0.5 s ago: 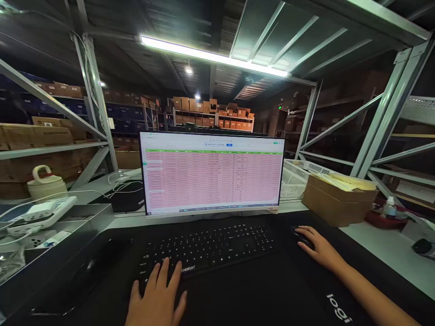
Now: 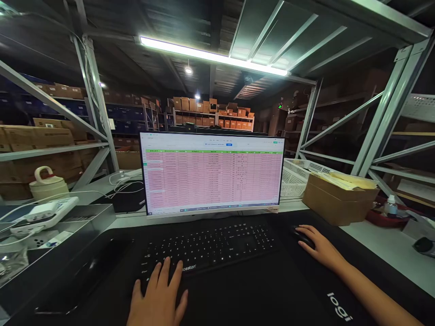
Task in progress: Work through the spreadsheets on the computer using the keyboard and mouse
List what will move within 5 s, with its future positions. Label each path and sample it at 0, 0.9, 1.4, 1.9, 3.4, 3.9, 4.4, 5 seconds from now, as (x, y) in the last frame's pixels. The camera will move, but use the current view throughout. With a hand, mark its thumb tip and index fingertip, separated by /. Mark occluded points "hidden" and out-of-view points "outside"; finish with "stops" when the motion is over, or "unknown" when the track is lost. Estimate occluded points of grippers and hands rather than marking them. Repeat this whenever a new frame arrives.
black computer mouse: (302, 235) (304, 238) (305, 237) (306, 237) (307, 230) (304, 230) (313, 235) (307, 236)

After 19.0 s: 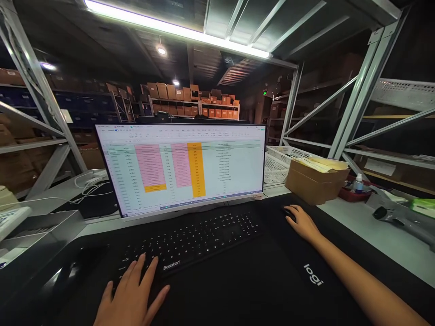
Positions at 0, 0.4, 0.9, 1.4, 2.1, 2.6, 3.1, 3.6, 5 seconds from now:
left hand: (159, 285)/(152, 259) (159, 286)/(149, 262) (161, 288)/(151, 262) (163, 285)/(147, 259) (166, 275)/(151, 260) (156, 280)/(151, 260) (156, 282)/(153, 260) (157, 285)/(154, 261) (157, 281)/(152, 260)

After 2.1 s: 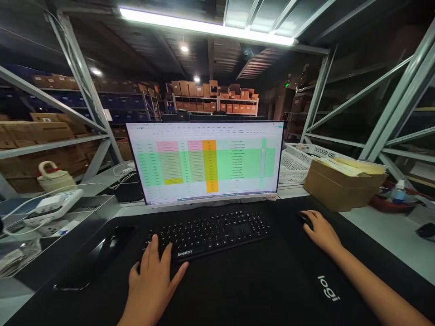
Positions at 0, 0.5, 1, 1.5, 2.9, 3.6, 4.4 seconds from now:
left hand: (180, 259)/(169, 244) (172, 263)/(168, 245) (171, 265)/(170, 245) (172, 267)/(171, 246) (172, 264)/(169, 244) stops
right hand: (311, 225)/(306, 214) (306, 223)/(302, 213) (302, 225)/(299, 214) (303, 226)/(299, 215) (306, 223)/(303, 213) (306, 223)/(302, 213) (301, 219)/(299, 211)

